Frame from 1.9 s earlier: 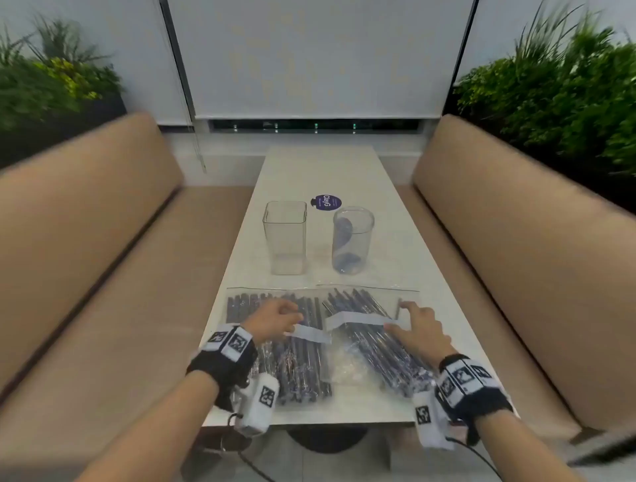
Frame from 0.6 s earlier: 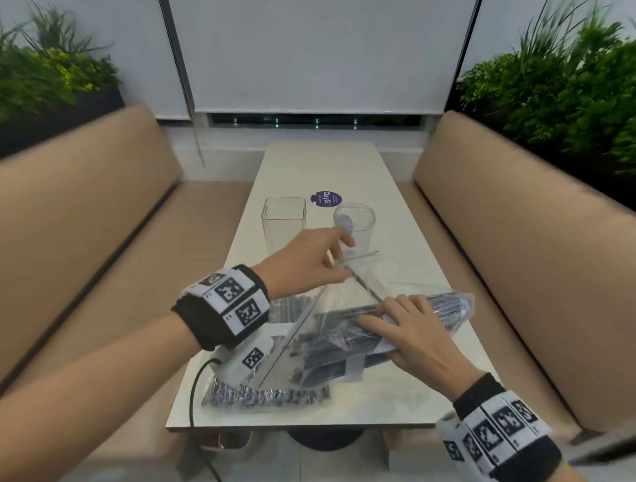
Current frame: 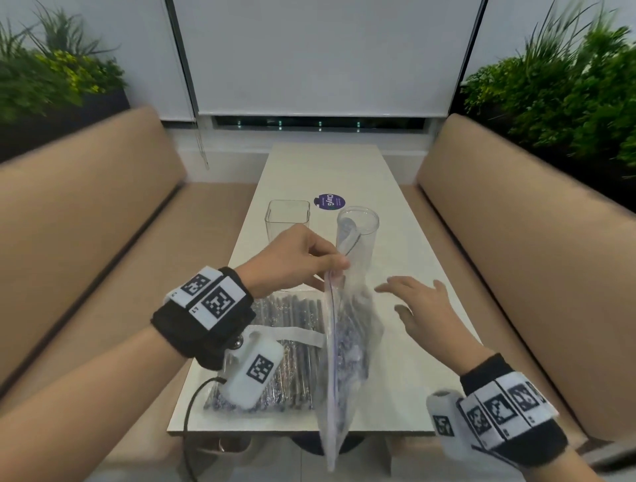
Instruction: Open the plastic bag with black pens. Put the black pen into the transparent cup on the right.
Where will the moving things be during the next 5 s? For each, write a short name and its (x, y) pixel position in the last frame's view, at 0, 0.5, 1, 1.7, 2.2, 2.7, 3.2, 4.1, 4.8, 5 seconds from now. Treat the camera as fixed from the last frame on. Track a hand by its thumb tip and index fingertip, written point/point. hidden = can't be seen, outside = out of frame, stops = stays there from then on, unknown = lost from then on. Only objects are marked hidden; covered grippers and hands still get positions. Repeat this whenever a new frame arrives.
clear zip bag for black pens: (347, 348) (335, 363) (347, 356) (371, 373) (342, 342) (350, 319) (354, 304) (371, 292) (364, 320) (367, 309)
bundle of black pens: (350, 348) (340, 358) (350, 352) (369, 368) (342, 342) (336, 324) (346, 302) (375, 307) (362, 320) (372, 307)
left hand: (347, 259)/(344, 273) (362, 273)/(351, 279) (379, 246)/(372, 254) (371, 264)/(372, 263) (347, 258)/(348, 261) (294, 288)/(320, 286) (299, 291)/(348, 252) (362, 304)/(345, 207) (352, 326)/(310, 262) (354, 327)/(325, 248)
right hand: (401, 308)/(373, 286) (353, 257)/(355, 269) (380, 253)/(368, 274) (383, 260)/(384, 285) (388, 274)/(396, 280) (434, 293)/(430, 286) (429, 296)/(420, 309) (402, 321)/(387, 315) (404, 313)/(386, 319) (393, 315)/(387, 316)

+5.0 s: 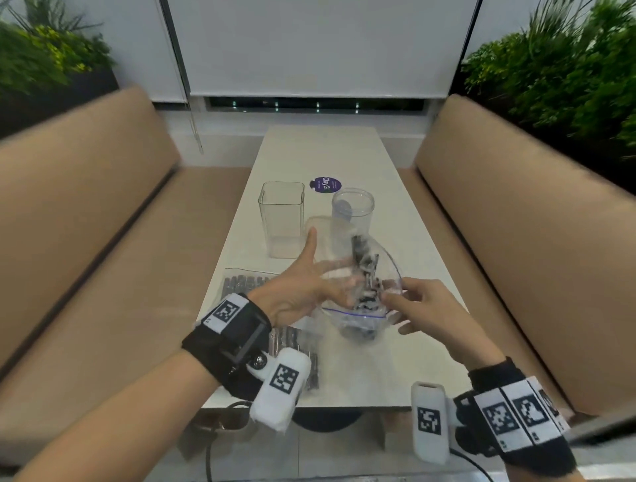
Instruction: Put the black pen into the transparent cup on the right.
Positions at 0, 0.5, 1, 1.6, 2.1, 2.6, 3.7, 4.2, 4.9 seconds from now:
clear zip bag for black pens: (360, 288) (363, 292) (357, 279) (359, 285) (396, 262) (395, 287) (369, 303) (348, 261) (332, 274)
bundle of black pens: (365, 286) (351, 283) (357, 269) (359, 278) (385, 253) (374, 266) (361, 249) (330, 234) (306, 244)
handful of black pens: hidden hidden hidden hidden hidden hidden (385, 231) (410, 139) (355, 198)
left hand: (346, 306)/(318, 228) (361, 293)/(325, 269) (341, 317)/(336, 294) (360, 308)/(347, 266) (374, 280)/(376, 213) (372, 292)/(360, 278) (370, 280)/(373, 260) (343, 255)/(342, 234) (323, 268)/(318, 245)
right hand: (385, 294)/(379, 296) (396, 288)/(394, 280) (380, 298)/(376, 304) (391, 264)/(398, 229) (415, 222)/(399, 223) (407, 255)/(396, 246) (372, 229)/(372, 227) (417, 97)/(414, 106) (351, 170)/(363, 172)

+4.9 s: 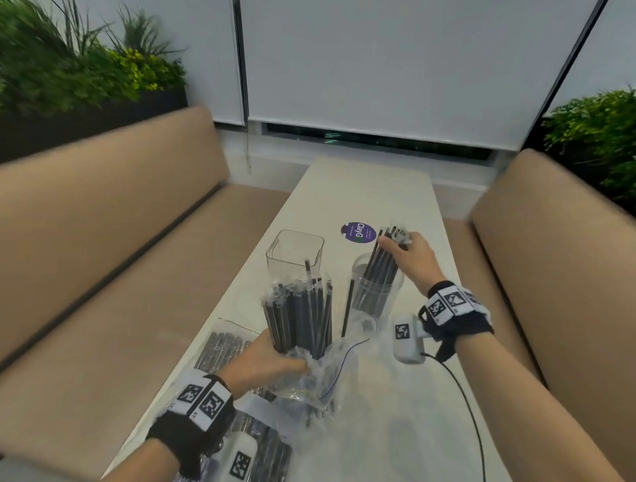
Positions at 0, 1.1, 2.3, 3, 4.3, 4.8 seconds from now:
clear zip bag for black pens: (323, 378) (345, 418) (335, 419) (353, 426) (405, 398) (398, 390)
bundle of black pens: (300, 328) (325, 371) (302, 371) (349, 360) (429, 313) (499, 136)
handful of black pens: (380, 270) (385, 283) hidden hidden hidden hidden
handful of black pens: hidden (399, 330) (376, 277) hidden hidden hidden
left hand: (315, 365)/(314, 334) (344, 406)/(346, 374) (321, 405)/(321, 372) (366, 396)/(349, 344) (396, 402)/(368, 357) (346, 366)/(322, 343)
right hand: (379, 238)/(395, 239) (397, 278)/(392, 287) (361, 251)/(374, 248) (322, 357)/(337, 332) (408, 290)/(409, 295) (479, 120)/(487, 119)

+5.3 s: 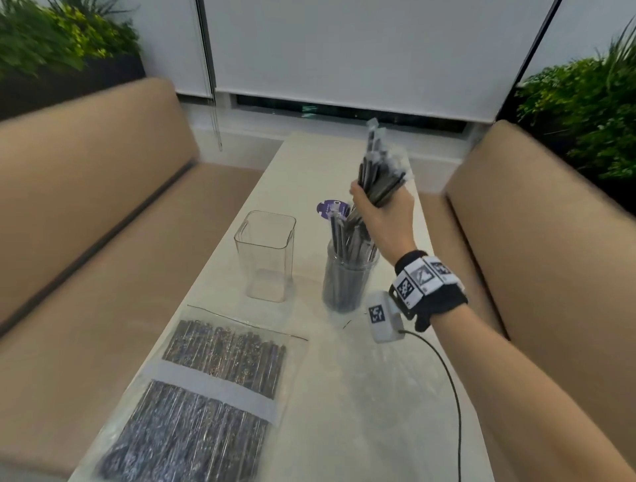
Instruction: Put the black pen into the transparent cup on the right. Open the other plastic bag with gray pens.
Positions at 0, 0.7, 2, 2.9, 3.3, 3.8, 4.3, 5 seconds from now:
clear zip bag for gray pens: (207, 396) (207, 396) (207, 396) (207, 396) (207, 396) (207, 396) (207, 396) (195, 406)
bundle of gray pens: (205, 400) (205, 400) (205, 400) (205, 400) (205, 400) (205, 400) (205, 400) (194, 411)

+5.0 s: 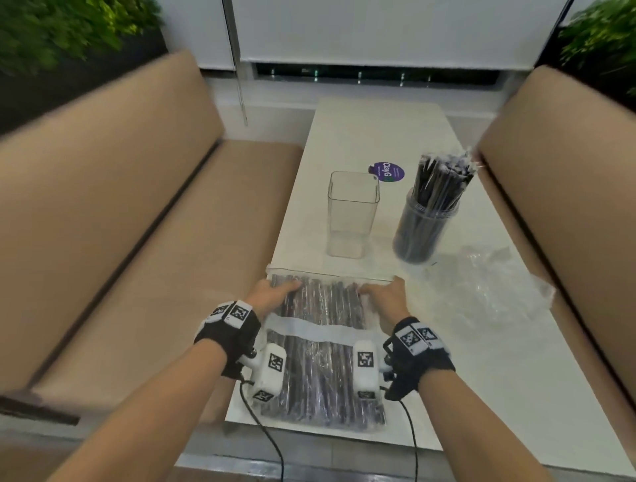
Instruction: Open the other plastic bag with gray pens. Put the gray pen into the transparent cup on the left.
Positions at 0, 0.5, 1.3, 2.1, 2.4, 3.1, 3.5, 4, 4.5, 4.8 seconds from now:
clear zip bag for gray pens: (320, 346) (296, 238) (311, 306) (321, 327) (306, 314) (320, 274) (339, 299) (333, 322) (357, 319) (340, 299)
bundle of gray pens: (320, 350) (293, 248) (310, 310) (321, 336) (305, 323) (315, 280) (339, 308) (332, 317) (348, 301) (337, 291)
left hand: (305, 277)/(284, 287) (276, 189)/(285, 186) (330, 184)/(331, 196) (312, 194)/(316, 205) (308, 199)/(315, 195) (242, 262)/(294, 218) (290, 311)/(306, 222) (311, 320)/(316, 253) (338, 328)/(353, 237) (336, 306)/(311, 243)
right hand: (359, 292)/(387, 278) (404, 289)/(379, 261) (328, 208)/(337, 206) (323, 196)/(332, 219) (334, 193)/(351, 207) (406, 240)/(401, 228) (406, 254)/(403, 264) (387, 271)/(376, 286) (353, 260)/(339, 268) (366, 272)/(358, 280)

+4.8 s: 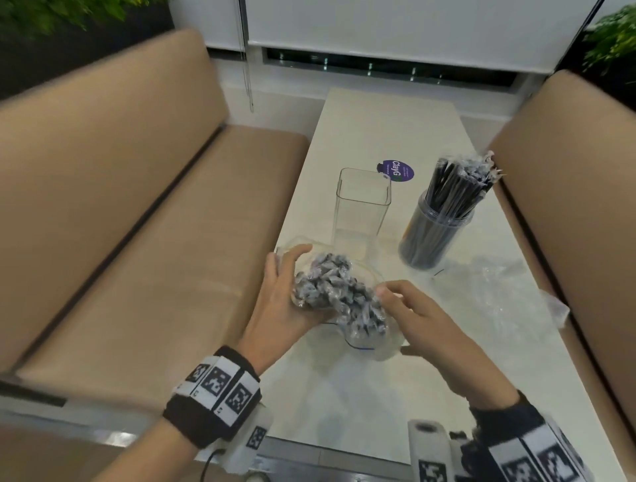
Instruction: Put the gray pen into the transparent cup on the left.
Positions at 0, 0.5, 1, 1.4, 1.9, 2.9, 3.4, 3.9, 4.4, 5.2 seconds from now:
clear zip bag for gray pens: (343, 306) (335, 325) (313, 334) (310, 332) (315, 283) (342, 278) (326, 287) (328, 293) (330, 294) (337, 282)
bundle of gray pens: (340, 296) (342, 300) (305, 295) (299, 283) (302, 242) (331, 241) (308, 251) (314, 283) (323, 248) (329, 233)
handful of gray pens: hidden hidden hidden (356, 264) (436, 111) (467, 54) (374, 184) (385, 170) stops
single gray pen: hidden hidden hidden hidden (344, 160) (309, 251) (280, 262) (284, 252) (358, 138) hidden
left hand: (341, 317)/(317, 247) (333, 339)/(324, 260) (315, 325)/(305, 285) (314, 316)/(308, 272) (321, 262)/(314, 231) (343, 263)/(336, 228) (320, 275)/(315, 244) (334, 261)/(331, 236) (340, 275)/(334, 237) (345, 263)/(338, 220)
right hand: (376, 284)/(366, 291) (383, 277)/(376, 283) (366, 286)/(367, 250) (346, 238)/(351, 233) (447, 22)/(461, 33) outside (374, 138)/(398, 133) (283, 196)/(276, 171) (349, 149)/(343, 142) (345, 215)/(351, 201)

